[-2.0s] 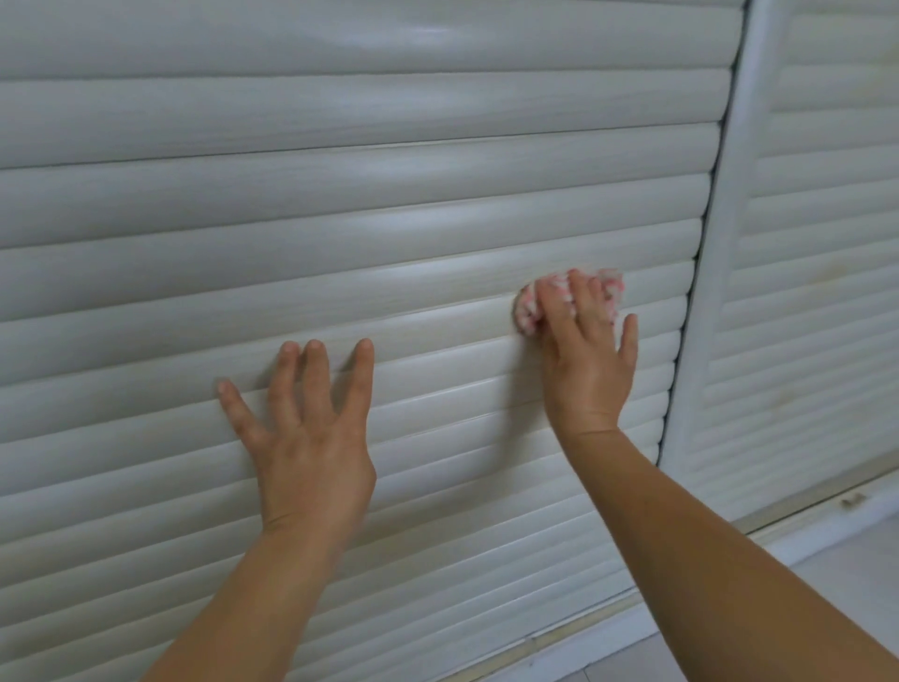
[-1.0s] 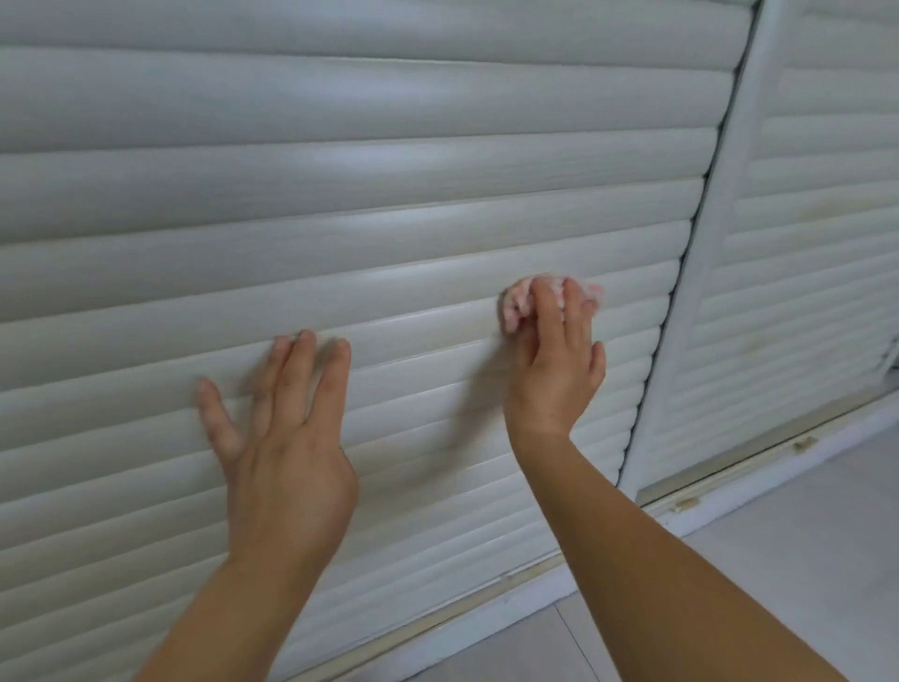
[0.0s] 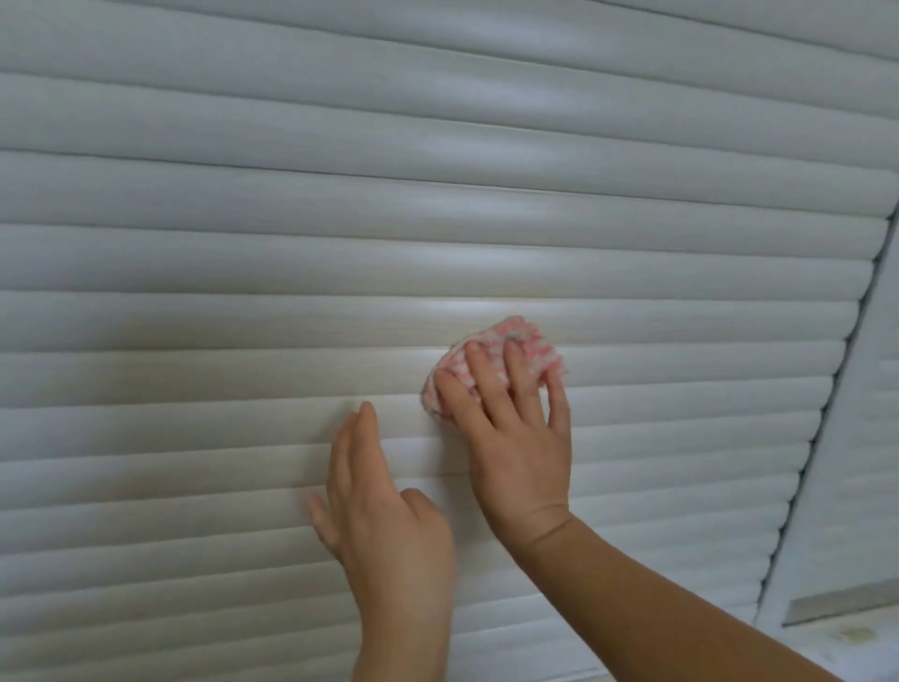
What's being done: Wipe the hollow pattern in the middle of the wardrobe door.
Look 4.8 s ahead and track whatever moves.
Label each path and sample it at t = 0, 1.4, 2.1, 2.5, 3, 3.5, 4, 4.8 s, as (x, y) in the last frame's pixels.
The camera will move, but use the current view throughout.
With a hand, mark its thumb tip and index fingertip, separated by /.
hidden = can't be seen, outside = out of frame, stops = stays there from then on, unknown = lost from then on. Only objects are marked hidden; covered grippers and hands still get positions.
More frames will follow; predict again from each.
pink and white cleaning cloth: (494, 363) (427, 321) (213, 333) (197, 364) (29, 307) (117, 392) (183, 408) (28, 371)
left hand: (394, 501)/(360, 410) (358, 468)/(306, 361) (226, 458)/(160, 354) (147, 465)/(82, 368) (90, 482)/outside (126, 466)/(67, 376) (170, 410)/(165, 389) (102, 508)/outside
right hand: (483, 408)/(454, 364) (456, 331)/(434, 290) (248, 338)/(218, 316) (219, 349)/(197, 327) (2, 344)/(9, 337) (114, 372)/(142, 369) (165, 405)/(169, 392) (59, 353)/(56, 341)

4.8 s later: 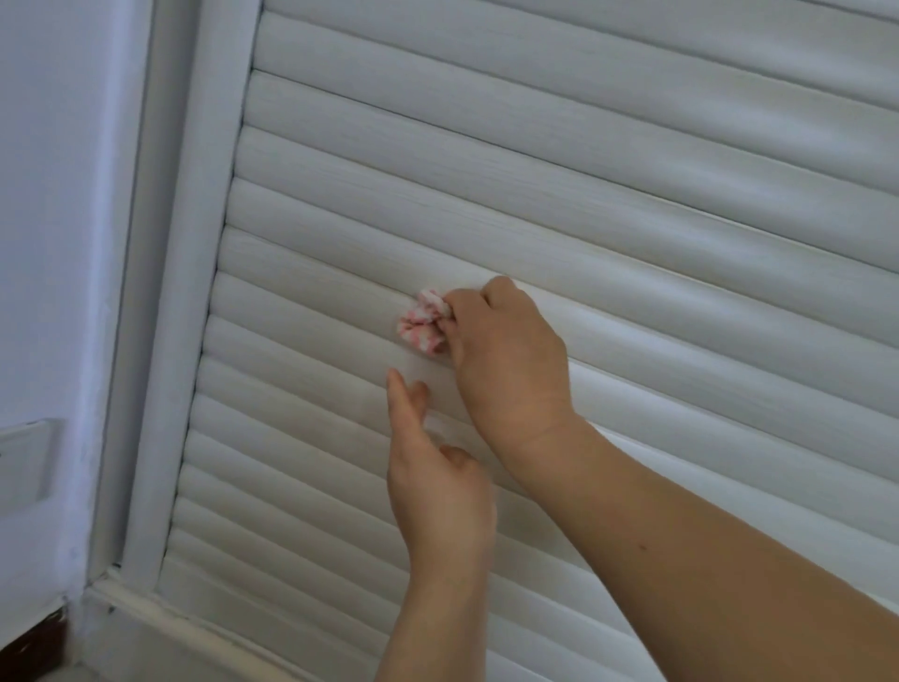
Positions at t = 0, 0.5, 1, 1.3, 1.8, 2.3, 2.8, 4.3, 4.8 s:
pink and white cleaning cloth: (428, 322) (514, 357) (365, 298) (298, 272) (212, 237) (219, 321) (385, 417) (451, 380) (502, 399)
left hand: (433, 457)/(387, 360) (428, 461)/(388, 368) (390, 442)/(349, 357) (354, 437)/(310, 354) (319, 436)/(275, 351) (315, 432)/(257, 379) (316, 473)/(251, 398) (395, 503)/(364, 401) (398, 497)/(360, 396)
right hand: (457, 316)/(453, 305) (544, 348)/(558, 365) (404, 329)/(409, 316) (332, 298)/(340, 283) (209, 200)/(226, 188) (241, 315)/(264, 329) (401, 408)/(426, 421) (467, 373)/(465, 364) (520, 398)/(517, 385)

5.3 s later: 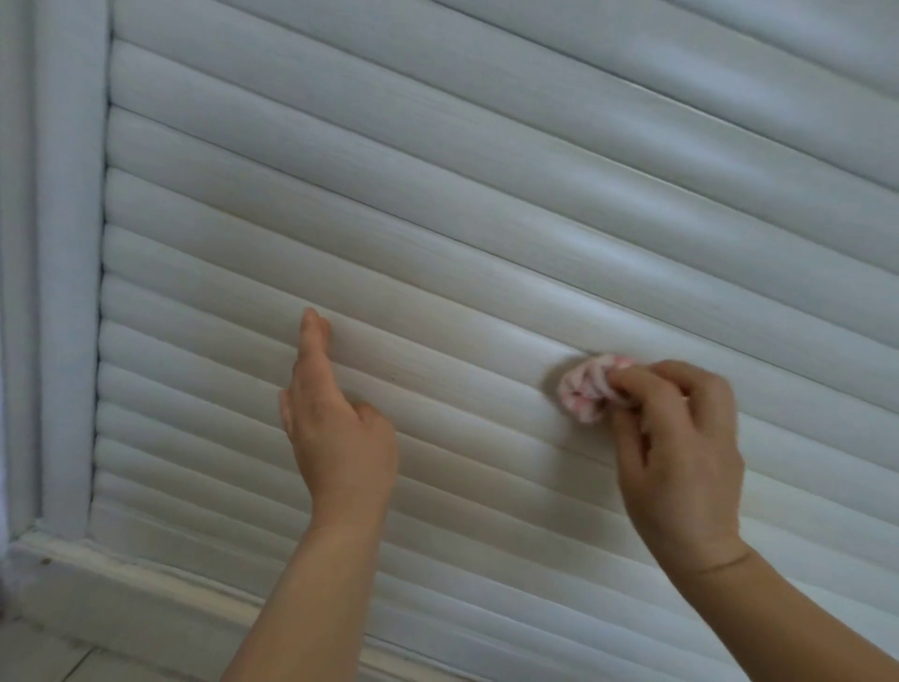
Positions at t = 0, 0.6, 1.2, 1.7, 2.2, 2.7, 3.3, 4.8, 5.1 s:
pink and white cleaning cloth: (594, 387) (651, 401) (362, 275) (377, 339) (474, 389) (392, 412) (204, 341) (315, 433) (403, 463)
left hand: (346, 414)/(299, 314) (348, 418)/(305, 318) (335, 425)/(300, 319) (307, 429)/(246, 343) (319, 426)/(266, 332) (302, 400)/(226, 340) (213, 419)/(153, 370) (233, 455)/(173, 395) (280, 456)/(234, 391)
right hand: (613, 390)/(597, 369) (685, 413)/(669, 388) (378, 274)/(360, 253) (371, 363)/(339, 355) (478, 405)/(447, 396) (416, 399)/(396, 394) (241, 333)/(239, 341) (360, 452)/(316, 417) (454, 494)/(402, 454)

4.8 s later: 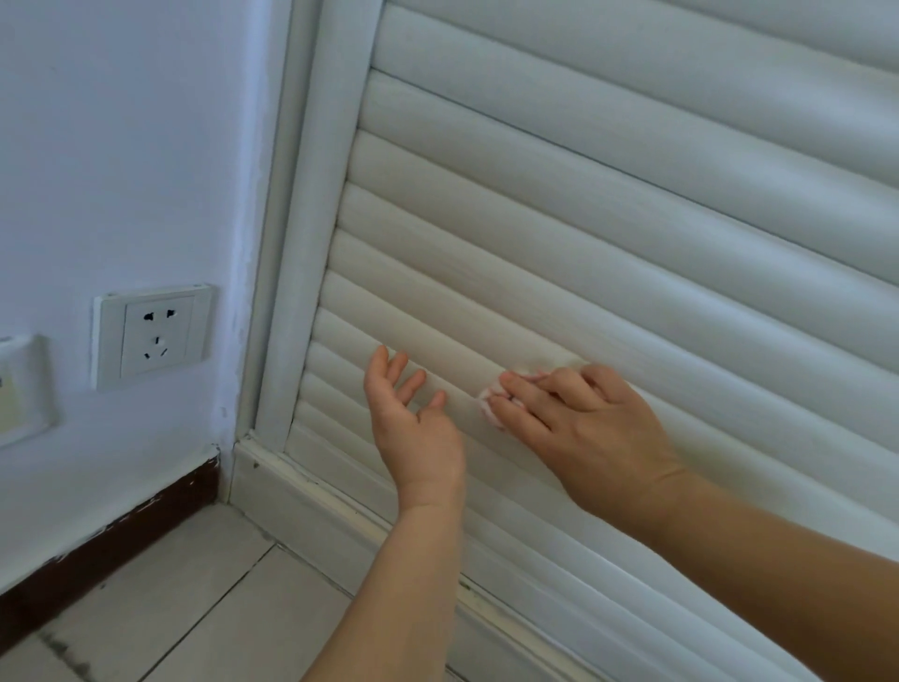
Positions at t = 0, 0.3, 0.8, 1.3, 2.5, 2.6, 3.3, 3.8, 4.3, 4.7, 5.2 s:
pink and white cleaning cloth: (503, 401) (590, 447) (600, 462) (462, 363) (518, 393) (547, 411) (687, 486) (730, 496) (795, 518) (684, 421) (890, 544)
left hand: (425, 408)/(383, 344) (469, 417)/(435, 348) (592, 412)/(606, 459) (455, 354)/(458, 354) (507, 407)/(513, 375) (535, 423)/(548, 394) (677, 500)/(692, 466) (703, 490)/(712, 447) (787, 525)/(796, 497) (651, 438)/(699, 413) (875, 550)/(893, 540)
right hand: (548, 428)/(503, 385) (648, 493)/(590, 438) (599, 454)/(605, 452) (666, 512)/(660, 480) (686, 518)/(677, 501) (696, 517)/(687, 500) (831, 590)/(833, 558) (849, 603)/(841, 561) (835, 607)/(836, 567) (855, 603)/(844, 573) outside

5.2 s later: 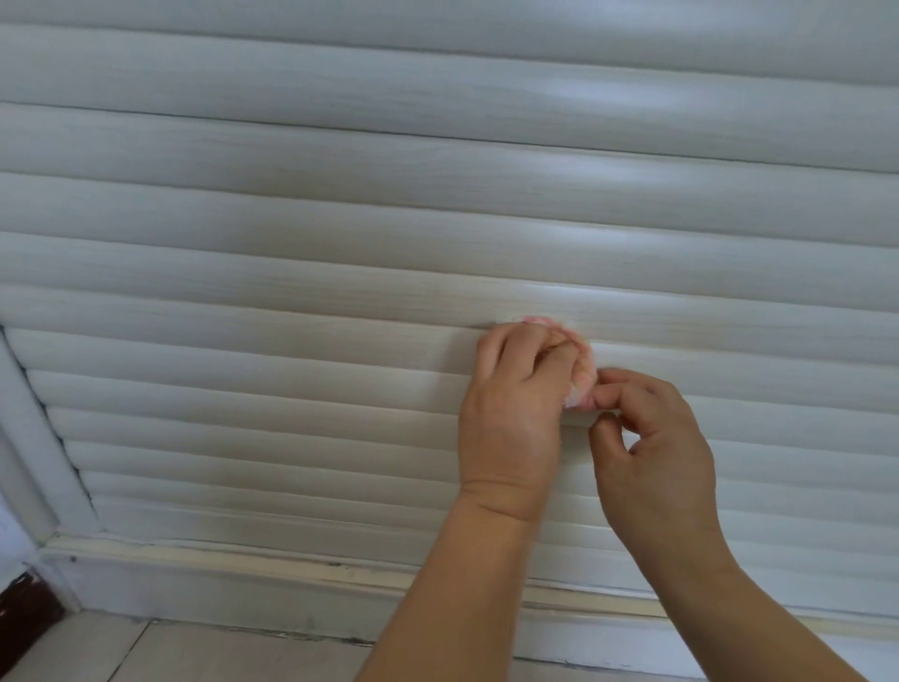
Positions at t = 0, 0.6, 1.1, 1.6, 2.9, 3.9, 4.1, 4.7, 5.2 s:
pink and white cleaning cloth: (563, 357) (544, 310) (468, 300) (584, 390) (605, 397) (623, 403) (626, 398) (664, 302) (803, 325)
left hand: (554, 368)/(567, 353) (542, 306)/(568, 304) (449, 315)/(451, 264) (580, 382)/(595, 355) (543, 351)/(558, 353) (605, 364)/(610, 330) (604, 359)/(627, 333) (530, 380)/(558, 299) (525, 391)/(549, 299)
right hand: (600, 416)/(572, 402) (649, 409)/(614, 392) (648, 410)/(611, 394) (617, 383)/(592, 366) (672, 330)/(659, 339) (638, 361)/(627, 350) (630, 362)/(630, 326) (612, 337)/(591, 293) (731, 354)/(733, 305)

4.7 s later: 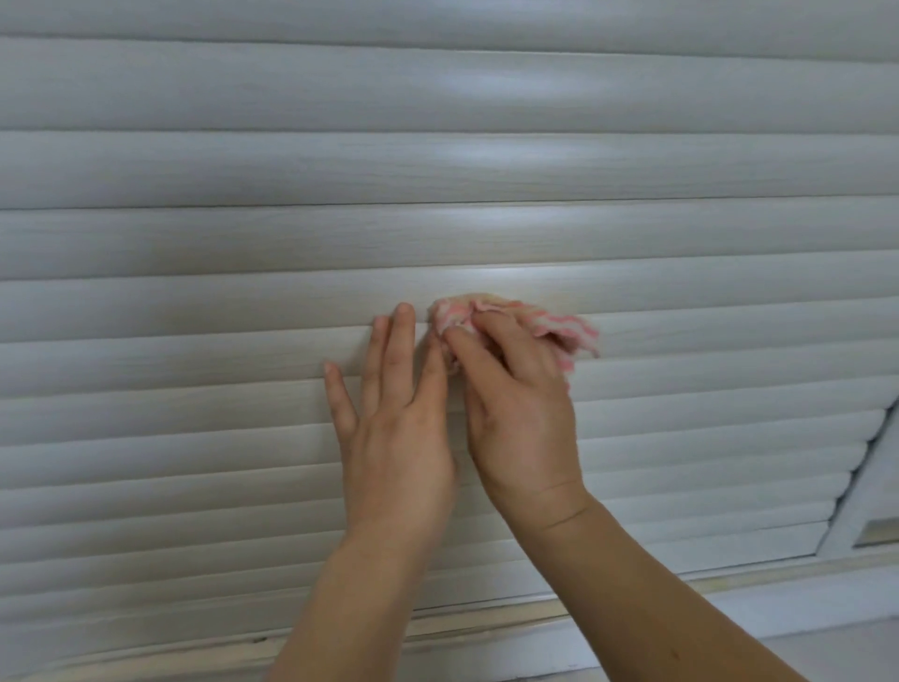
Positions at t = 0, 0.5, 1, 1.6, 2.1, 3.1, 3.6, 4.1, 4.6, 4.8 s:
pink and white cleaning cloth: (514, 328) (634, 329) (640, 344) (668, 307) (835, 337) (713, 342) (522, 389) (679, 385) (567, 384) (655, 379)
left hand: (408, 418)/(427, 335) (406, 429)/(418, 337) (409, 433)/(422, 339) (424, 435)/(424, 338) (452, 446)/(464, 343) (446, 455)/(463, 347) (447, 421)/(427, 317) (427, 447)/(441, 339) (484, 450)/(494, 356) (536, 451)/(553, 367)
right hand: (474, 366)/(452, 328) (584, 363)/(580, 319) (569, 362)/(575, 317) (609, 357)/(613, 290) (773, 346)/(800, 290) (647, 357)/(650, 311) (484, 441)/(457, 375) (629, 401)/(626, 355) (528, 419)/(506, 367) (624, 407)/(592, 359)

